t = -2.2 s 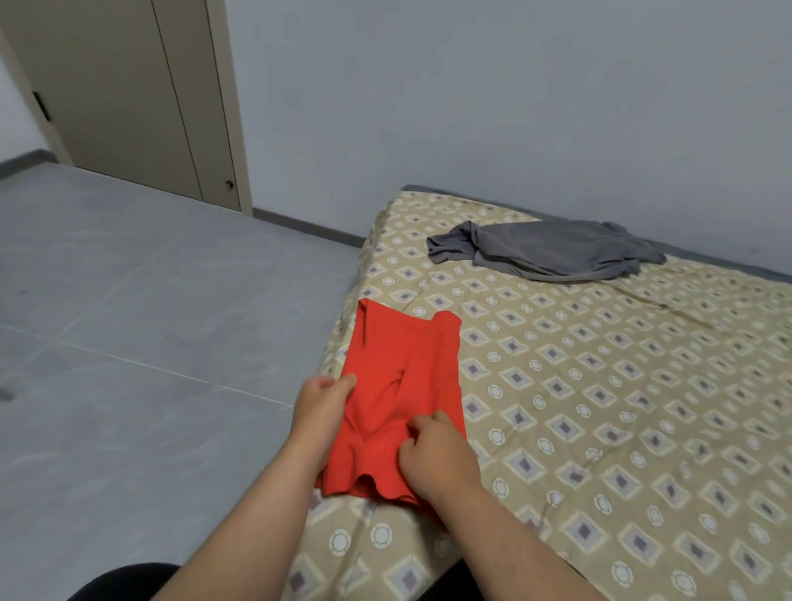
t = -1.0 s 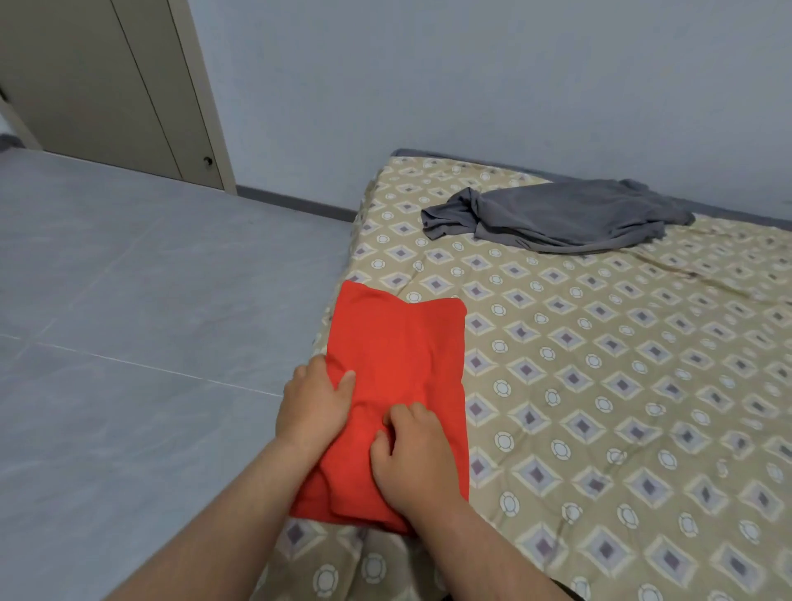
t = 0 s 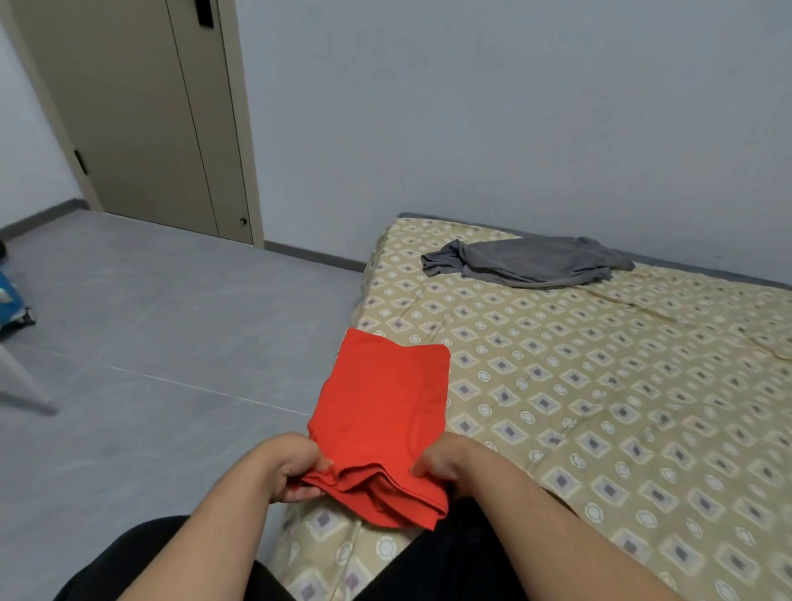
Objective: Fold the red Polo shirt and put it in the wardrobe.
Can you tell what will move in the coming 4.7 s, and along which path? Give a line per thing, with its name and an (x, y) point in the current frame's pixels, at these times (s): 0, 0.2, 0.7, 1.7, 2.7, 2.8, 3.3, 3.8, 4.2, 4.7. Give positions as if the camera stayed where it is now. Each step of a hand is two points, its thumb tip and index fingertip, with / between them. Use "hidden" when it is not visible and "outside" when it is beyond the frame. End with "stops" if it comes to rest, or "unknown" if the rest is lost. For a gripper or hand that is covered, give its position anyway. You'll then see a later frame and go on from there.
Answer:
red polo shirt: (381, 419) (381, 419) (382, 423) (394, 401) (388, 367) (398, 369) (395, 368) (402, 368) (393, 374) (374, 412)
left hand: (319, 472)/(327, 470) (316, 469)/(320, 463) (338, 472)/(331, 467) (348, 421)/(365, 396) (363, 366)/(351, 357) (364, 373)/(352, 361) (359, 354)/(354, 335) (403, 373)/(393, 345) (365, 372)/(357, 370) (340, 400)/(342, 411)
right hand: (412, 472)/(420, 470) (420, 464)/(429, 454) (415, 430)/(420, 432) (390, 438)/(395, 436) (423, 369)/(423, 370) (436, 369)/(434, 371) (435, 368)/(453, 344) (439, 374)/(445, 352) (431, 371)/(446, 373) (415, 408)/(418, 395)

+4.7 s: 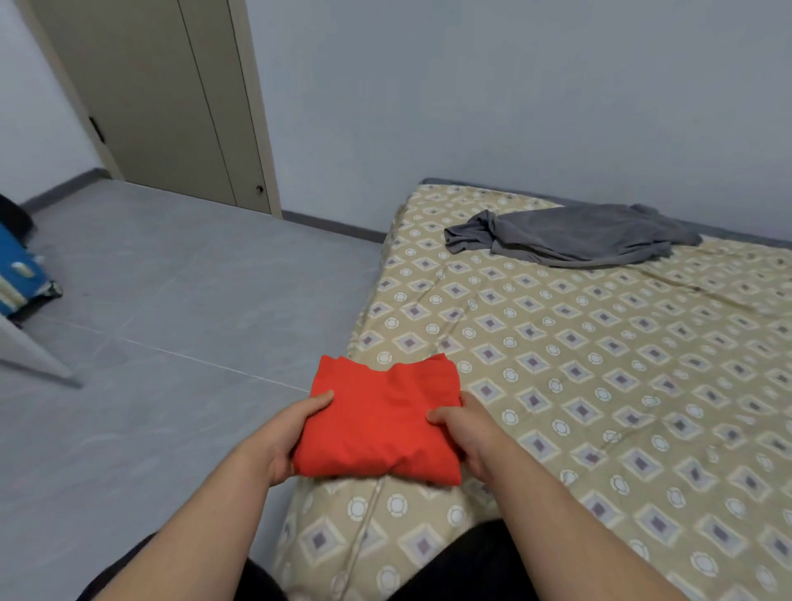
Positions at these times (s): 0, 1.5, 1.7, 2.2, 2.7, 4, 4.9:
red polo shirt: (380, 419) outside hidden hidden hidden hidden hidden
left hand: (342, 404)/(345, 415) outside unknown
right hand: (427, 416)/(432, 400) outside outside unknown

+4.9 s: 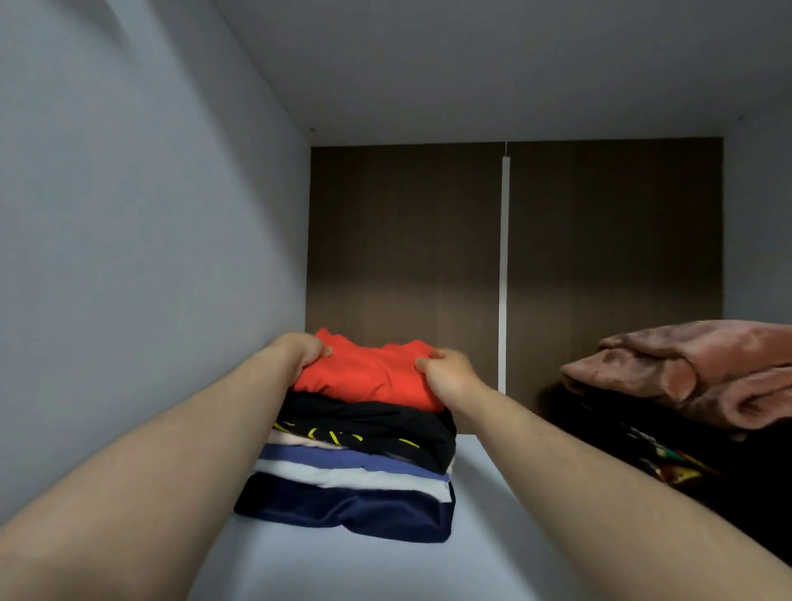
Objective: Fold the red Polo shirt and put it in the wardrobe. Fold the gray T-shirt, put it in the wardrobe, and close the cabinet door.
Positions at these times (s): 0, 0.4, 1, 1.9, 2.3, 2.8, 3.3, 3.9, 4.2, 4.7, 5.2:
red polo shirt: (369, 372) (367, 377) (378, 388) (366, 381) (366, 381) (366, 381) hidden hidden hidden hidden hidden
left hand: (330, 348)/(315, 354) (345, 337)/(341, 325) (356, 360)/(353, 371) (437, 464)/(433, 468) (537, 567)/(523, 548) unknown
right hand: (417, 364)/(422, 358) (395, 385)/(396, 343) (407, 391)/(420, 385) (548, 492)/(527, 457) outside/(683, 547) unknown

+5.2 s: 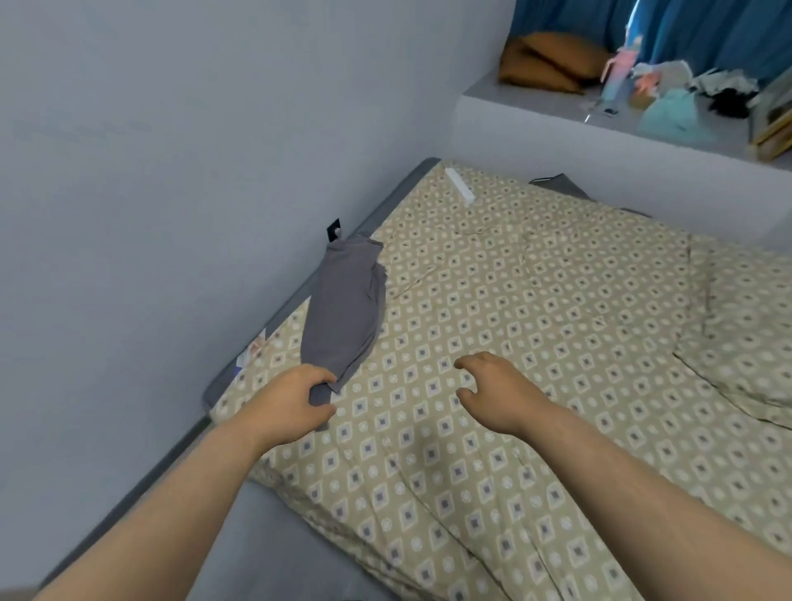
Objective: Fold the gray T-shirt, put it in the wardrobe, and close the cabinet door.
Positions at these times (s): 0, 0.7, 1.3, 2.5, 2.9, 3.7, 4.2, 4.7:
gray printed T-shirt: (343, 312) (345, 313) (349, 304) (565, 336) (613, 250) (643, 218) (710, 105) (678, 187)
left hand: (329, 406)/(334, 380) (322, 382)/(325, 381) (319, 352)/(327, 351) (762, 114)/(750, 141) outside outside unknown
right hand: (457, 385)/(454, 359) (377, 375)/(381, 366) (375, 370)/(381, 365) (776, 253)/outside outside unknown

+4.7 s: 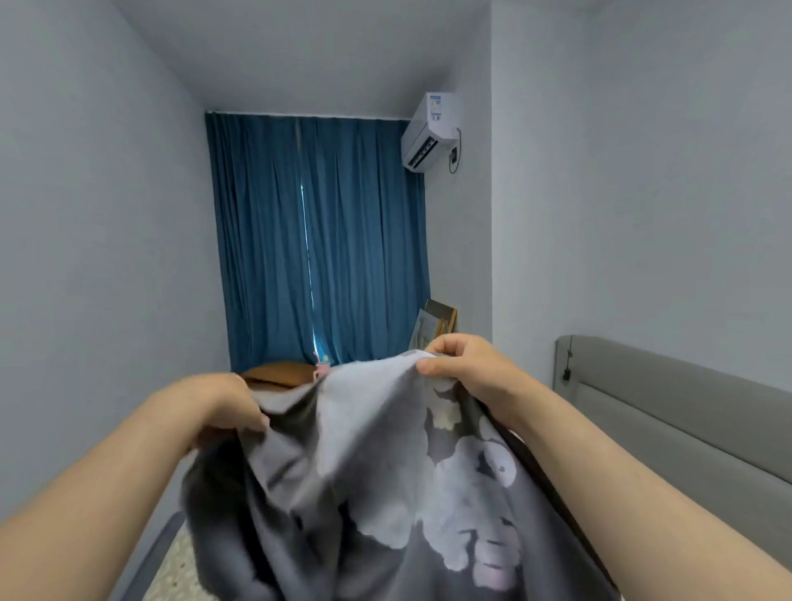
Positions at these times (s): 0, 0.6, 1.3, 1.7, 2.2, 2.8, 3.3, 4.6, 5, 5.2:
gray printed T-shirt: (384, 489) (411, 468) (462, 466) (443, 462) (382, 478) (330, 483) (278, 493) (391, 505) (402, 538) (407, 564)
left hand: (267, 426)/(245, 424) (380, 354)/(395, 353) (434, 481)/(450, 499) (428, 443)/(428, 416) (352, 410)/(355, 406) (287, 301)/(263, 329) (278, 240)/(298, 272) (382, 539)/(364, 500) (322, 447)/(333, 447) (332, 390)/(346, 396)
right hand: (411, 368)/(425, 368) (467, 401)/(452, 427) (451, 313)/(441, 315) (426, 302)/(422, 312) (436, 313)/(441, 326) (399, 408)/(421, 412) (304, 479)/(287, 461) (411, 352)/(399, 350) (464, 408)/(440, 395) (514, 481)/(494, 473)

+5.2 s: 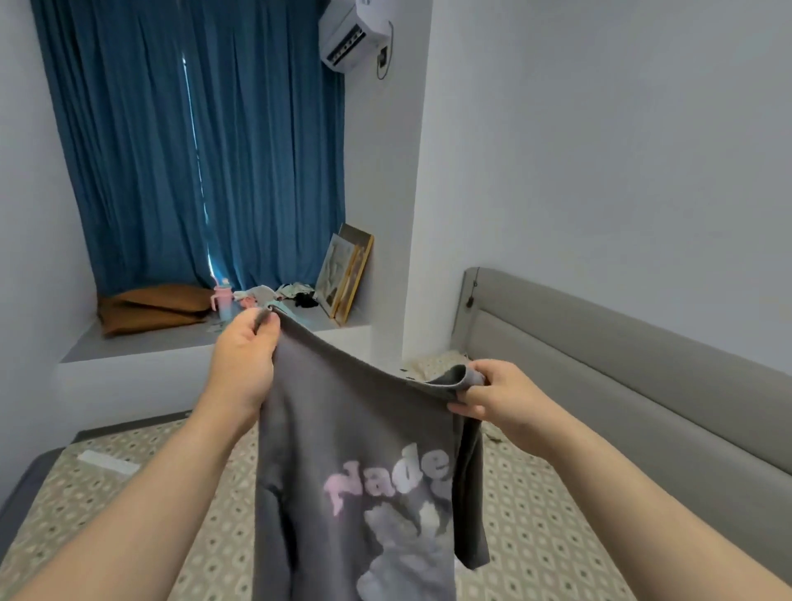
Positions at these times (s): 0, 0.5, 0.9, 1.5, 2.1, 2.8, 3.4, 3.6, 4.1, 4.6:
gray printed T-shirt: (365, 483) (391, 509) (391, 523) (382, 513) (413, 540) outside outside outside outside outside
left hand: (269, 311)/(287, 317) (347, 307)/(363, 319) (367, 305)/(382, 318) (306, 350)/(316, 362) (328, 360)/(332, 366) (406, 428)/(398, 445) (508, 551)/(530, 574) (481, 546)/(496, 565) (467, 515)/(471, 527) (464, 527)/(467, 540)
right hand: (466, 396)/(450, 391) (509, 485)/(481, 430) (487, 561)/(417, 494) (520, 457)/(506, 447) (565, 449)/(554, 464) (756, 540)/(766, 588) outside outside (649, 567)/(659, 591) (596, 565)/(605, 587)

